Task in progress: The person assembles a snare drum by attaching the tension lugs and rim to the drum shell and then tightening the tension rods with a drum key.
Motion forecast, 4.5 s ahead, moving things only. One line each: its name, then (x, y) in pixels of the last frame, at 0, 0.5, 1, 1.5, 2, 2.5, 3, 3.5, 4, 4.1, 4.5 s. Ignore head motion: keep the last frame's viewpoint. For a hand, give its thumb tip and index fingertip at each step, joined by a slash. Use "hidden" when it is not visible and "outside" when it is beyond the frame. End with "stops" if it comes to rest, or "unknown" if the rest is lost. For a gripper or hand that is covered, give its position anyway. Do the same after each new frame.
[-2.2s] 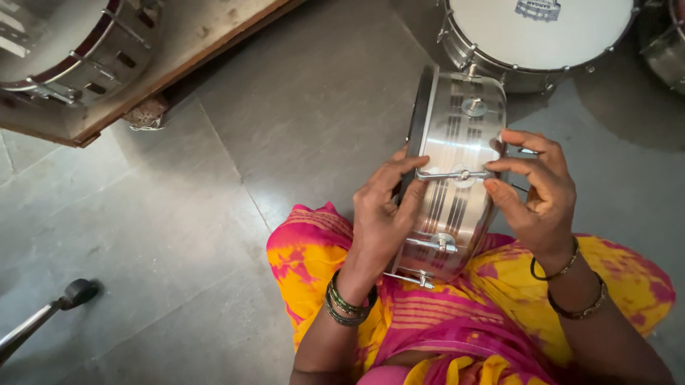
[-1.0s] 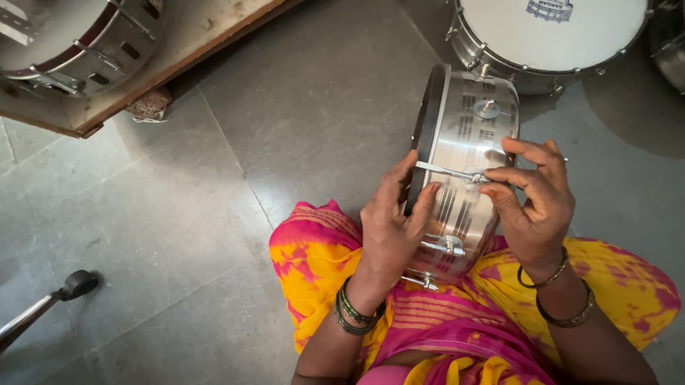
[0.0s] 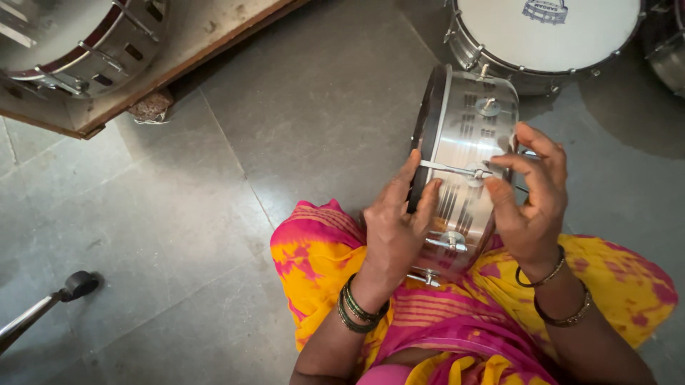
left hand: (435, 182)/(412, 151) (436, 183)/(416, 149) (434, 181)/(414, 151) (435, 183)/(415, 150) (435, 183)/(416, 150) (435, 184)/(416, 149) (437, 182)/(418, 147) (433, 171)/(419, 140) (451, 107)/(426, 104) (449, 108)/(430, 105) (443, 103)/(433, 97)
right hand: (484, 182)/(495, 171) (487, 179)/(494, 171) (484, 176)/(491, 170) (483, 173)/(490, 168) (479, 176)/(491, 168) (475, 178)/(488, 170) (478, 175)/(489, 167) (482, 171)/(487, 162) (506, 133)/(498, 142) (474, 148)/(459, 149) (447, 166)/(430, 164)

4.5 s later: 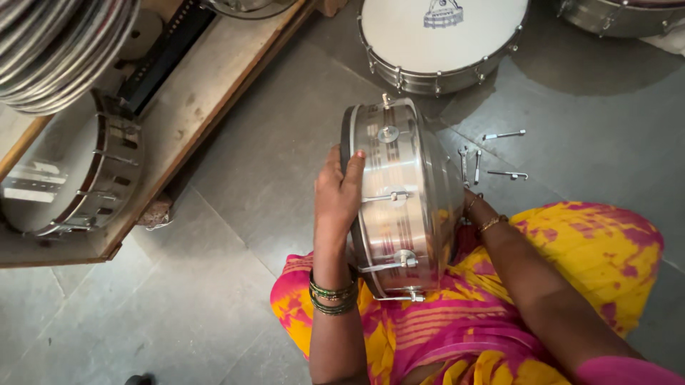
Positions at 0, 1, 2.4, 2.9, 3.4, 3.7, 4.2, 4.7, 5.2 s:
chrome hooked tension rod: (384, 198) (405, 274) (404, 262) (401, 258) (404, 256) (406, 254) (409, 254) (406, 259) (402, 260)
chrome hooked tension rod: (506, 174) hidden hidden (617, 107) (556, 155) (478, 194) (407, 202) (399, 199) (417, 193)
left hand: (359, 153)/(356, 147) (375, 233)/(363, 214) (376, 219)/(358, 199) (372, 213)/(356, 194) (376, 212)/(360, 192) (378, 208)/(364, 189) (382, 207)/(367, 186) (380, 211)/(365, 188) (377, 211)/(361, 188)
right hand: (422, 184)/(407, 186) (448, 134)/(441, 136) (525, 122)/(523, 123) (607, 126)/(606, 128) (593, 151)/(588, 145) (505, 187)/(508, 173) (430, 191)/(426, 177) (423, 176)/(416, 162) (448, 189)/(455, 186)

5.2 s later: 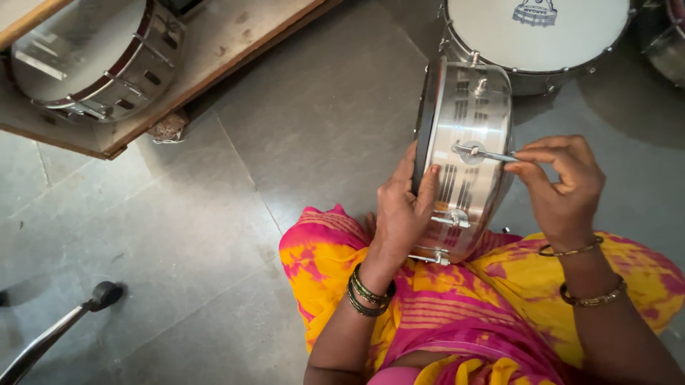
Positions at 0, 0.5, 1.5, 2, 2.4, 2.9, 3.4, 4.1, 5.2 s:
steel drum shell with black rim: (462, 160) (462, 161) (465, 153) (458, 140) (447, 134) (410, 147) (463, 149) (458, 145) (455, 142)
chrome hooked tension rod: (447, 221) (450, 221) (446, 220) (437, 227) (419, 233) (386, 234) (440, 220) (444, 214) (441, 214)
chrome hooked tension rod: (486, 154) (451, 145) (434, 147) (414, 156) (391, 161) (356, 160) (430, 149) (449, 144) (447, 144)
small metal nut: (505, 230) (505, 230) (505, 230) (505, 230) hidden hidden hidden (484, 149) (485, 150)
left hand: (435, 165)/(422, 137) (437, 164)/(421, 131) (425, 172)/(393, 128) (409, 175)/(377, 137) (388, 181)/(357, 145) (370, 182)/(351, 157) (418, 170)/(391, 133) (424, 164)/(409, 129) (424, 163)/(409, 128)
right hand: (510, 162)/(519, 160) (476, 158)/(486, 146) (633, 111)/(633, 110) (587, 211)/(604, 205) (553, 202)/(572, 182) (568, 219)/(587, 204) (651, 172)/(646, 163) (484, 154)/(487, 137) (475, 157)/(483, 137)

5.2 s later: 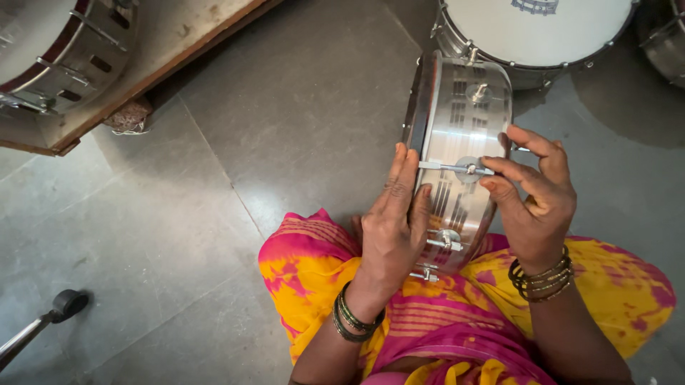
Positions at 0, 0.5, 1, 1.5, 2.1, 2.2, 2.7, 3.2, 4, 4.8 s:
small metal nut: (487, 172) (487, 170) (483, 169) (486, 170) (477, 168) (478, 168) (473, 170) (479, 171) (488, 174) (490, 175)
right hand: (478, 181)/(487, 160) (482, 175)/(491, 164) (478, 173)/(490, 162) (488, 172)/(494, 161) (480, 173)/(487, 164) (481, 172)/(490, 162) (483, 171)/(491, 161) (502, 186)/(491, 169) (517, 193)/(489, 161) (529, 207)/(495, 165)

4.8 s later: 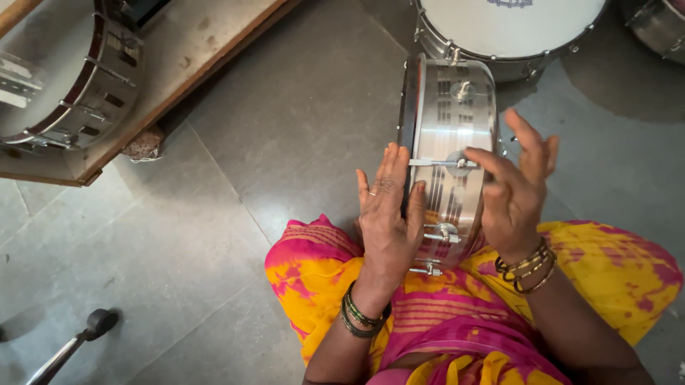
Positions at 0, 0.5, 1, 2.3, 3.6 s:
steel drum shell with black rim: (449, 163) (449, 166) (449, 165) (447, 167) (435, 172)
chrome hooked tension rod: (440, 236) (441, 238) (439, 237) (440, 236) (418, 227)
left hand: (418, 186)/(403, 151) (420, 186)/(404, 151) (417, 185)/(401, 150) (420, 185)/(403, 149) (414, 108)/(382, 76)
right hand: (507, 189)/(477, 154) (493, 185)/(484, 157) (488, 182)/(494, 159) (467, 168)/(474, 156) (456, 160)/(458, 148)

